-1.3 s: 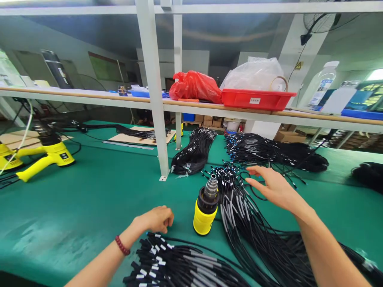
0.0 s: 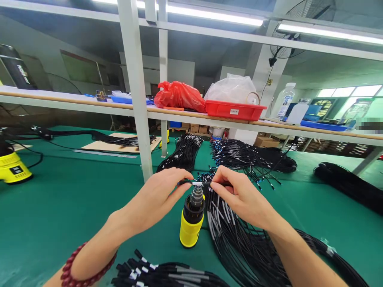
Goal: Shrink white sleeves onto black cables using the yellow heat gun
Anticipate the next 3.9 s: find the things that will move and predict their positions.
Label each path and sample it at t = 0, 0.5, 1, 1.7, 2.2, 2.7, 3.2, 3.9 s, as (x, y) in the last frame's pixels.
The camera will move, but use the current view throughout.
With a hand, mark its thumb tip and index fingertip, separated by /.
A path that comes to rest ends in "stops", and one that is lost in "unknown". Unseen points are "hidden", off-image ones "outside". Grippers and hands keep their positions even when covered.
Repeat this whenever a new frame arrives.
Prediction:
left hand: (191, 184)/(194, 183) (192, 179)/(182, 190) (194, 178)/(186, 186) (192, 176)/(186, 187) (192, 179)/(189, 184) (192, 180)/(191, 184) (191, 175)/(184, 190) (193, 176)/(187, 187)
right hand: (212, 184)/(217, 191) (207, 180)/(218, 186) (207, 181)/(217, 186) (208, 179)/(209, 188) (208, 182)/(209, 186) (208, 181)/(208, 186) (208, 179)/(210, 192) (207, 180)/(207, 190)

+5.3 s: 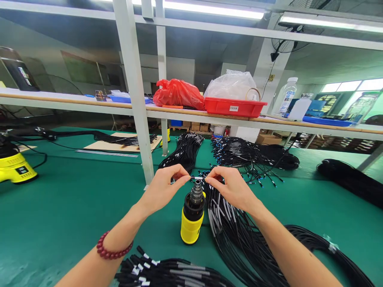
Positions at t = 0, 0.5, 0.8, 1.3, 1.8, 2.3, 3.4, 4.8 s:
black cable with white sleeve: (198, 178) (198, 179) (198, 178) (197, 179) (197, 178) (230, 174) hidden hidden
black cable with white sleeve: hidden hidden hidden hidden hidden hidden (165, 261) (197, 185)
left hand: (191, 176)/(188, 182) (190, 175)/(183, 188) (191, 177)/(187, 180) (188, 173)/(179, 187) (190, 173)/(183, 185) (173, 192)/(171, 196) (151, 266)/(158, 261) (189, 187)/(189, 190)
right hand: (206, 178)/(207, 185) (204, 177)/(208, 188) (205, 180)/(208, 186) (206, 180)/(206, 188) (207, 180)/(208, 186) (228, 175)/(227, 181) (227, 187)/(226, 191) (207, 186)/(212, 196)

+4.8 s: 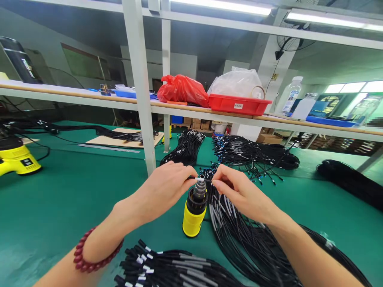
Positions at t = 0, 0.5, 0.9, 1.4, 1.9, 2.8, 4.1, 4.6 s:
left hand: (195, 180)/(194, 183) (191, 175)/(179, 185) (193, 169)/(185, 183) (195, 168)/(187, 183) (195, 173)/(189, 179) (195, 173)/(190, 177) (194, 173)/(193, 176) (194, 171)/(189, 180)
right hand: (213, 180)/(217, 189) (207, 173)/(216, 181) (208, 172)/(217, 180) (209, 173)/(218, 180) (209, 174)/(214, 180) (210, 174)/(211, 179) (210, 174)/(210, 181) (208, 174)/(211, 183)

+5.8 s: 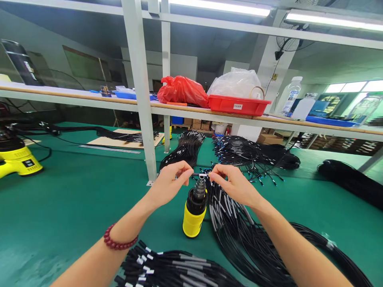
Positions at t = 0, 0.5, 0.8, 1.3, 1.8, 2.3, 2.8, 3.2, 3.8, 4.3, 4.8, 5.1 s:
black cable with white sleeve: (202, 175) (202, 174) (202, 175) (204, 174) (203, 176) (202, 174) (197, 191) (186, 218) (183, 233) (184, 235) stops
left hand: (195, 170)/(191, 179) (194, 172)/(196, 175) (194, 173)/(197, 174) (194, 174)/(198, 173) (196, 175)/(194, 179) (195, 170)/(190, 182) (184, 175)/(178, 197) (174, 210)/(167, 226) (170, 219)/(161, 241) (171, 224)/(167, 243) (173, 220)/(169, 242) (178, 231)/(175, 246)
right hand: (209, 173)/(214, 184) (209, 173)/(215, 182) (209, 174)/(214, 182) (210, 174)/(213, 181) (210, 172)/(216, 186) (208, 171)/(214, 184) (206, 185)/(214, 204) (193, 209)/(199, 232) (191, 227)/(196, 254) (194, 234)/(197, 247) (198, 227)/(200, 249) (196, 227)/(200, 247)

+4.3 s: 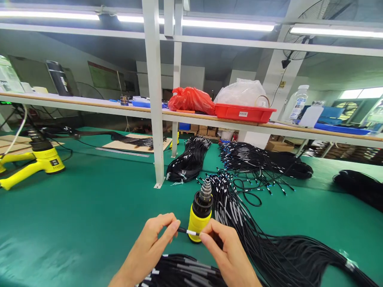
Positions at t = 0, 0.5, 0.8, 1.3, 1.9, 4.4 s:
black cable with white sleeve: (191, 233) (193, 230) (193, 233) (194, 233) (197, 235) (172, 248)
left hand: (179, 221)/(174, 239) (181, 218)/(176, 238) (185, 229)/(182, 243) (187, 229)/(182, 245) (188, 230)/(184, 247) (157, 250)/(165, 241)
right hand: (200, 232)/(203, 246) (203, 226)/(206, 248) (202, 226)/(206, 247) (204, 227)/(208, 250) (207, 230)/(211, 253) (242, 210)/(240, 212)

